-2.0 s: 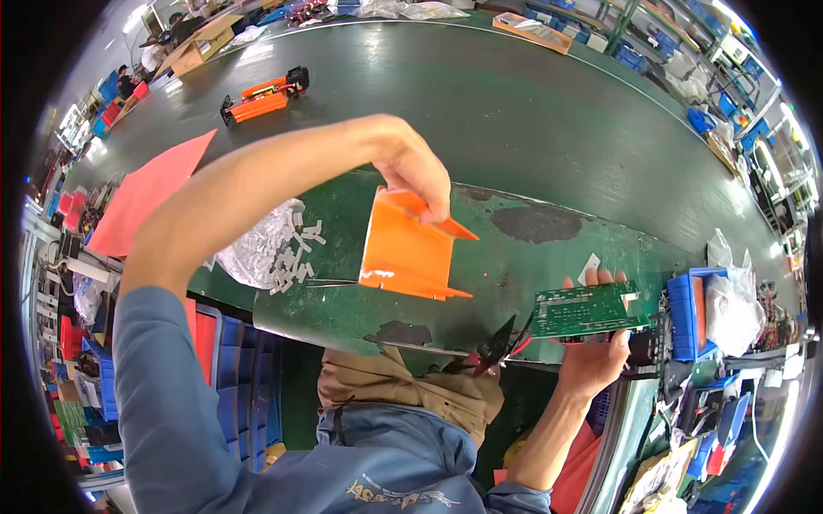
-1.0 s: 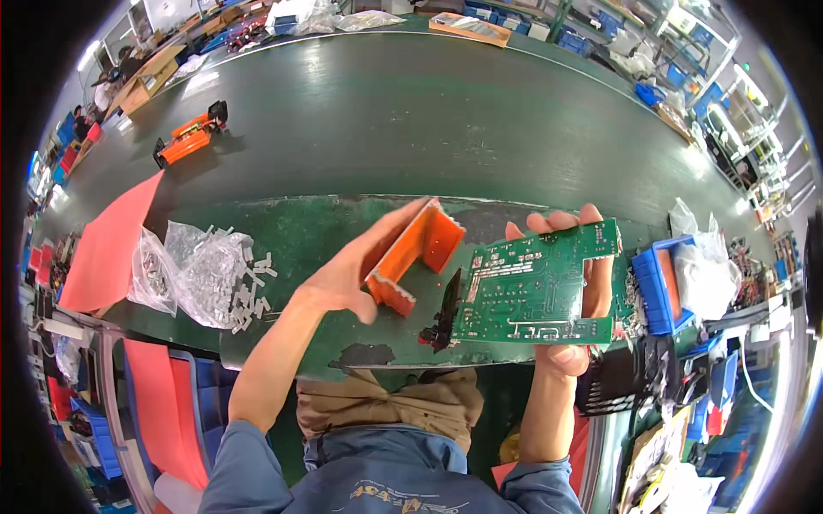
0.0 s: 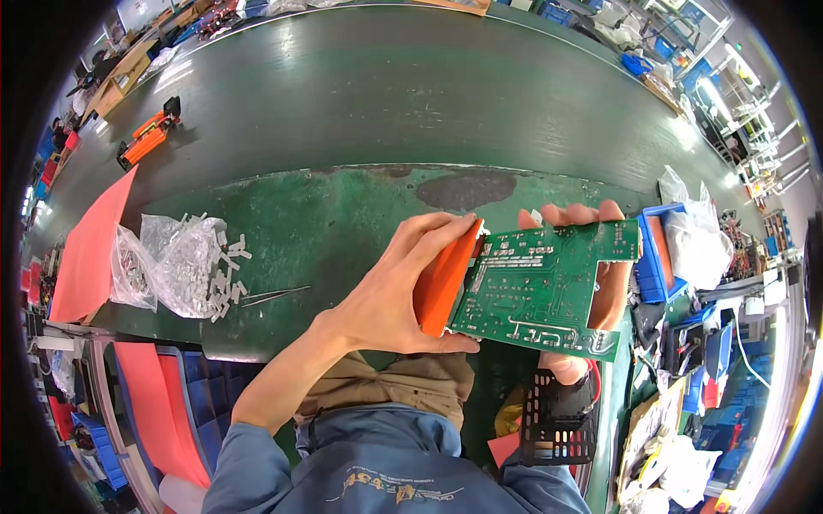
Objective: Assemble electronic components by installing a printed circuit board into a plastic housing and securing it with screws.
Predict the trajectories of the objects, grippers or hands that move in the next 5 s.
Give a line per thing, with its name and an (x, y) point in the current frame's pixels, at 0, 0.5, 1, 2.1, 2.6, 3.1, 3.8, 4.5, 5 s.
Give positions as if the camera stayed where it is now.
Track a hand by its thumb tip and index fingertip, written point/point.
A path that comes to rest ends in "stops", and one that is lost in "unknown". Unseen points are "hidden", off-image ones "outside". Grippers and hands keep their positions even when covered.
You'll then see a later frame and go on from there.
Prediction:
orange U-shaped housing: (447, 278) (438, 276) (433, 273) (427, 272) (430, 271) (406, 253) (402, 251) stops
green circuit board with wired black panels: (543, 288) (536, 283) (531, 284) (528, 291) (529, 289) (531, 269) (524, 268) (510, 271) (510, 258)
left hand: (462, 349)/(472, 220) (454, 351)/(463, 216) (448, 354)/(458, 215) (441, 349)/(451, 212) (448, 348)/(449, 220) (457, 329)/(427, 242) (441, 325)/(415, 251) (424, 324)/(397, 257) (411, 312)/(387, 245)
right hand: (554, 358)/(599, 199) (535, 358)/(594, 187) (496, 376)/(605, 180) (471, 386)/(608, 185) (464, 384)/(608, 189) (477, 323)/(608, 167) (453, 307)/(600, 169) (407, 324)/(598, 168) (425, 315)/(596, 163)

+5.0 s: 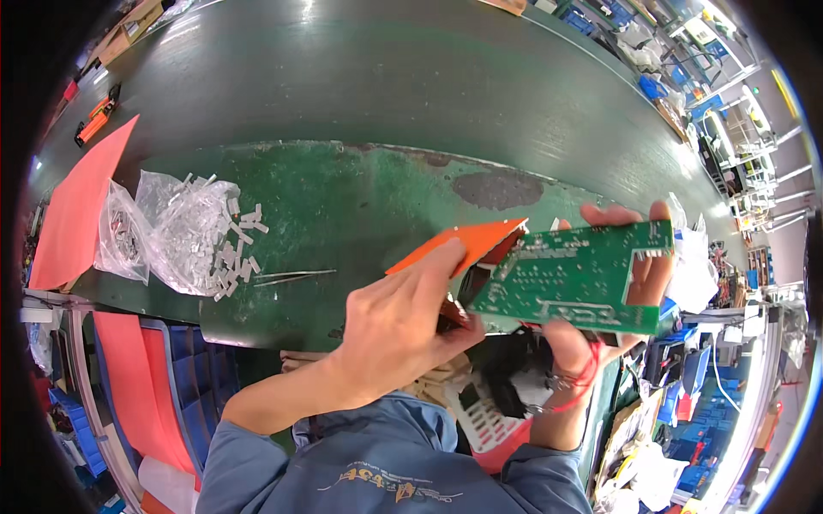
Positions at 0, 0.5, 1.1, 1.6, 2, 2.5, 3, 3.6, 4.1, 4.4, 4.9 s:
orange U-shaped housing: (463, 252) (436, 259) (400, 231) (396, 227) (419, 217) (423, 223) (431, 219) (428, 220) (451, 211) (444, 214) (452, 212)
green circuit board with wired black panels: (572, 275) (672, 273) (605, 236) (599, 230) stops
left hand: (462, 312)/(457, 244) (441, 179)/(440, 174) (470, 205)/(452, 199) (467, 163)/(431, 173) (473, 157)/(435, 172) (491, 170)/(449, 185) (446, 153)/(410, 174) (442, 156)/(403, 175) (502, 164)/(464, 173) (491, 157)/(454, 163) (502, 166)/(463, 173)
right hand: (544, 331)/(656, 208) (703, 288)/(698, 207) (600, 218)/(628, 198) (392, 255)/(407, 247) (395, 243)/(409, 245) (418, 247)/(429, 246) (363, 252)/(369, 243) (398, 258)/(404, 253) (426, 247)/(432, 238) (428, 250)/(434, 241) (450, 253)/(453, 238)

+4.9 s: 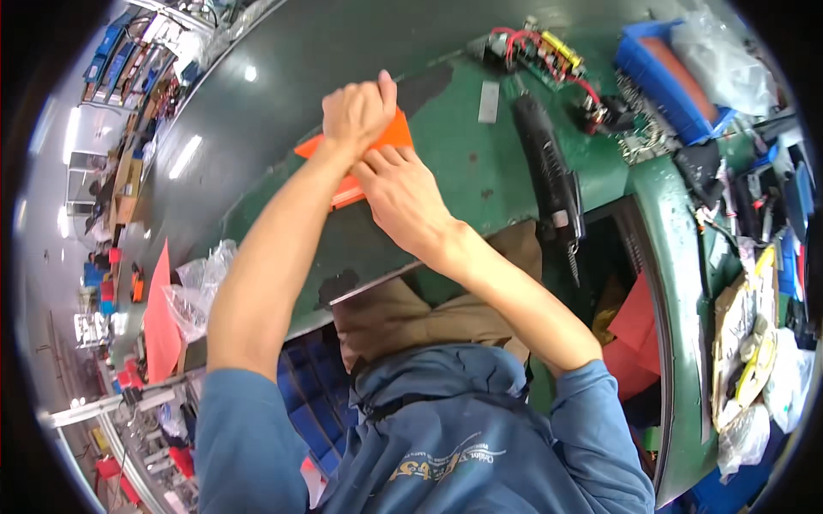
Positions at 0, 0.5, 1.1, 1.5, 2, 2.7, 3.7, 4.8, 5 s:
orange U-shaped housing: (360, 152) (362, 157) (276, 170) (285, 171) (303, 172) (308, 212) (311, 220) stops
green circuit board with wired black panels: (550, 60) (555, 54) outside (482, 0) (353, 111) (310, 133) (291, 168) (321, 164) (312, 174)
left hand: (386, 77)/(369, 109) (364, 118)/(351, 115) (278, 180)/(234, 163) (318, 198)/(258, 154) (337, 222)/(278, 136) (360, 280)/(292, 147) (371, 287)/(292, 152) (372, 292)/(297, 149) (370, 290)/(299, 150)
right hand: (369, 188)/(358, 175) (529, 75)/(567, 45) outside outside (345, 215)/(369, 17) (311, 278)/(329, 29) (264, 291)/(333, 53) (287, 285)/(363, 50) (283, 287)/(354, 48)

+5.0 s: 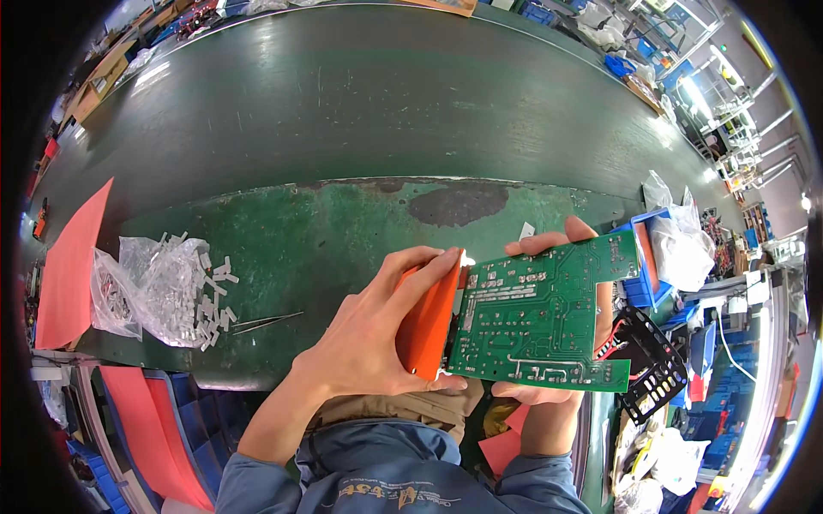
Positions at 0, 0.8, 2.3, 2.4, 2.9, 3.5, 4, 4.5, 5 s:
orange U-shaped housing: (428, 319) (403, 299) (397, 306) (400, 306) (394, 305) (389, 300) (385, 301) (391, 308) (403, 308)
green circuit board with wired black panels: (538, 317) (522, 314) (509, 339) (512, 346) (491, 347) (510, 332) (466, 331) (505, 382) (510, 379)
left hand: (455, 389)/(456, 250) (453, 358)/(423, 287) (438, 377)/(394, 293) (442, 380)/(398, 294) (437, 378)/(399, 297) (423, 376)/(390, 291) (417, 372)/(385, 290) (413, 382)/(387, 305) (430, 384)/(403, 310)
right hand: (481, 397)/(562, 217) (471, 371)/(563, 209) (438, 393)/(565, 257) (416, 395)/(584, 233) (396, 386)/(586, 238) (547, 284)/(592, 220) (370, 378)/(581, 208) (443, 323)/(619, 294) (623, 356)/(552, 295)

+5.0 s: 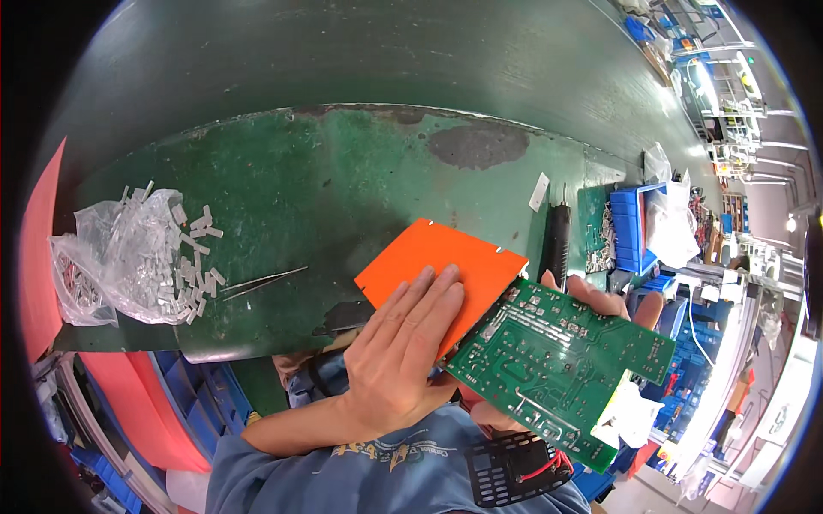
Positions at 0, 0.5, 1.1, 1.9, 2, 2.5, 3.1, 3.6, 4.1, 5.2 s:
orange U-shaped housing: (441, 275) (434, 280) (434, 278) (442, 279) (443, 280) (450, 280) (448, 278) (406, 239) (400, 235) (404, 245)
green circuit board with wired black panels: (553, 362) (543, 376) (553, 382) (560, 373) (556, 372) (566, 375) (568, 364) (587, 295) (489, 337) (481, 356)
right hand: (643, 353)/(614, 302) (620, 353)/(593, 318) (599, 388)/(636, 336) (622, 371)/(616, 302) (609, 371)/(613, 302) (564, 377)/(634, 308) (621, 345)/(632, 281) (641, 311)/(586, 244) (456, 395)/(506, 283) (484, 363)/(433, 345)

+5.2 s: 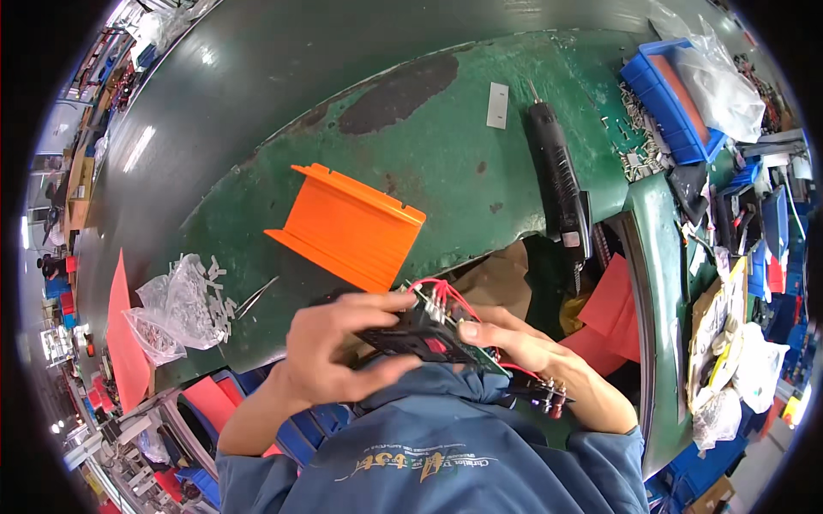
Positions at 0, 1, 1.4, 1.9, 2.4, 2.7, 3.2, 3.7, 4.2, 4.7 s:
green circuit board with wired black panels: (457, 328) (445, 290) (443, 280) (442, 279) (443, 278) (445, 275) (445, 271) (445, 265) (460, 272) (443, 270)
left hand: (404, 356)/(384, 320) (367, 315)/(352, 231) (351, 300)/(339, 224) (347, 298)/(337, 223) (345, 292)/(339, 220) (377, 290)/(344, 209) (361, 293)/(360, 208) (385, 303)/(342, 212) (368, 294)/(303, 207) (323, 266)/(306, 215)
right hand: (454, 336)/(426, 323) (450, 344)/(457, 255) (453, 330)/(452, 241) (452, 331)/(453, 243) (454, 325)/(454, 243) (456, 318)/(454, 239) (459, 310)/(455, 236) (456, 307)/(452, 232) (474, 311)/(469, 236) (458, 320)/(450, 234)

